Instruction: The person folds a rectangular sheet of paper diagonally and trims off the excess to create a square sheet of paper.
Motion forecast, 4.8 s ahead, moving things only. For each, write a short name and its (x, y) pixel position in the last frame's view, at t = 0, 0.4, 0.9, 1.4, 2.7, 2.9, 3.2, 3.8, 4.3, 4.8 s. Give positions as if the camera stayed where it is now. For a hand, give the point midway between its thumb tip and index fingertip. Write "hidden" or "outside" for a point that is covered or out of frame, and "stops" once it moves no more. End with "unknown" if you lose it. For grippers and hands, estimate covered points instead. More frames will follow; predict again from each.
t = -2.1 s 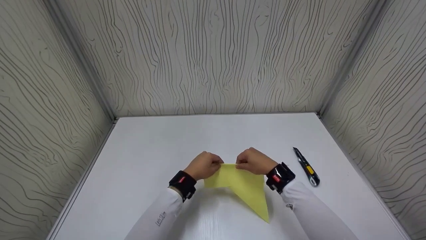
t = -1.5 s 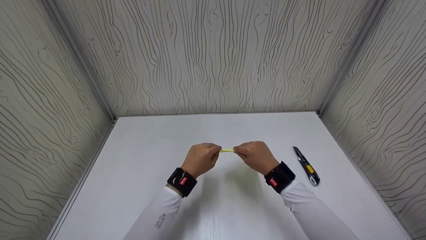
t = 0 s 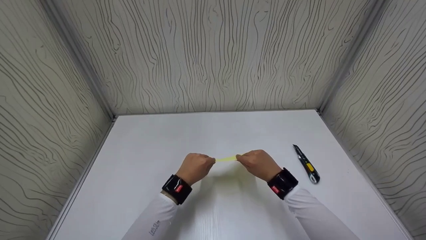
yellow sheet of paper: (226, 159) (226, 158) (226, 156) (228, 157) (231, 154) (232, 153) (230, 153) (235, 146) (235, 159) (235, 166)
left hand: (218, 169) (213, 167) (208, 167) (205, 167) (203, 164) (203, 164) (202, 161) (211, 163) (233, 185) (234, 198)
right hand: (243, 165) (245, 165) (247, 166) (250, 166) (259, 164) (259, 162) (260, 160) (258, 158) (257, 171) (255, 181)

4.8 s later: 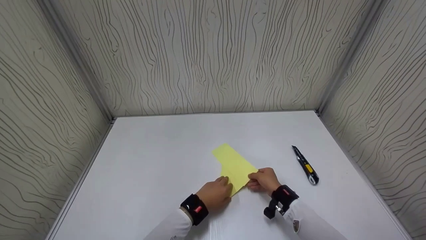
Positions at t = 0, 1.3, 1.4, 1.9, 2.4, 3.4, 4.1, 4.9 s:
black and yellow utility knife: (306, 165) (305, 164) (305, 164) (305, 164) (290, 157) (258, 185) stops
left hand: (233, 200) (233, 199) (233, 199) (234, 198) (234, 198) (231, 195) (228, 198) (234, 189)
right hand: (254, 182) (310, 175) (311, 176) (310, 174) (296, 166) (264, 195) (267, 195) (269, 196)

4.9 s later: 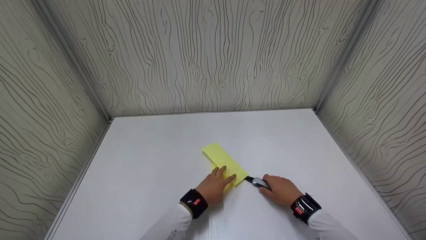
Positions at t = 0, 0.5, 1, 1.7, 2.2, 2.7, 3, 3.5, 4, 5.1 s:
black and yellow utility knife: (259, 183) (261, 179) (261, 177) (261, 174) (260, 183) (259, 184) (257, 183) (258, 183) (258, 182) (252, 180)
left hand: (233, 188) (233, 194) (233, 193) (235, 193) (227, 196) (228, 191) stops
right hand: (268, 194) (269, 189) (270, 183) (269, 180) (267, 190) (265, 191) (265, 190) (265, 189) (265, 189) (261, 188)

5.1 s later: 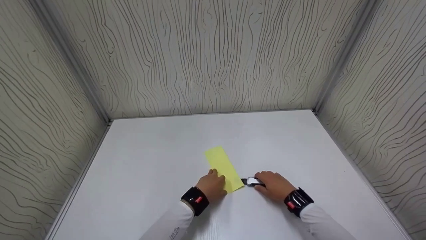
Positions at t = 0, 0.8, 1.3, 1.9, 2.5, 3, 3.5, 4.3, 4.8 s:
yellow sheet of paper: (224, 171) (224, 170) (224, 171) (224, 171) (224, 171) (224, 171) (225, 176) (226, 179) (226, 179)
black and yellow utility knife: (252, 181) (252, 179) (251, 178) (250, 177) (250, 175) (247, 174) (250, 182) stops

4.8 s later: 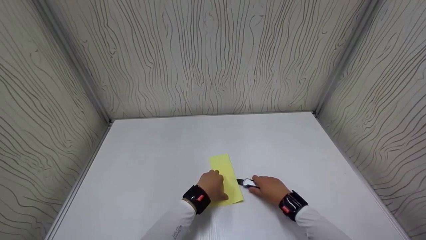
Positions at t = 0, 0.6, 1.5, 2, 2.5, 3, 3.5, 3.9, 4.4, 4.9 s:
black and yellow utility knife: (249, 183) (249, 182) (248, 178) (247, 177) (246, 175) (246, 174) (245, 173) (247, 178) stops
right hand: (258, 194) (258, 192) (256, 189) (256, 187) (255, 186) (254, 185) (253, 184) (255, 188) stops

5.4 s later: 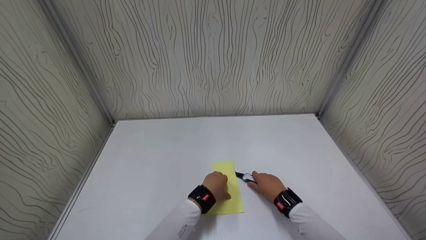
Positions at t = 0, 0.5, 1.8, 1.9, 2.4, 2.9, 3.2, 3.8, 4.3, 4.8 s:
black and yellow utility knife: (248, 178) (247, 175) (245, 170) (246, 171) (245, 169) (245, 167) (257, 165) (285, 162) (295, 163) (299, 162)
left hand: (230, 198) (230, 198) (230, 198) (230, 198) (230, 198) (230, 198) (229, 198) (230, 197) (222, 198) (217, 207)
right hand: (256, 188) (255, 186) (253, 181) (254, 182) (253, 179) (253, 177) (264, 173) (291, 172) (300, 175) (306, 171)

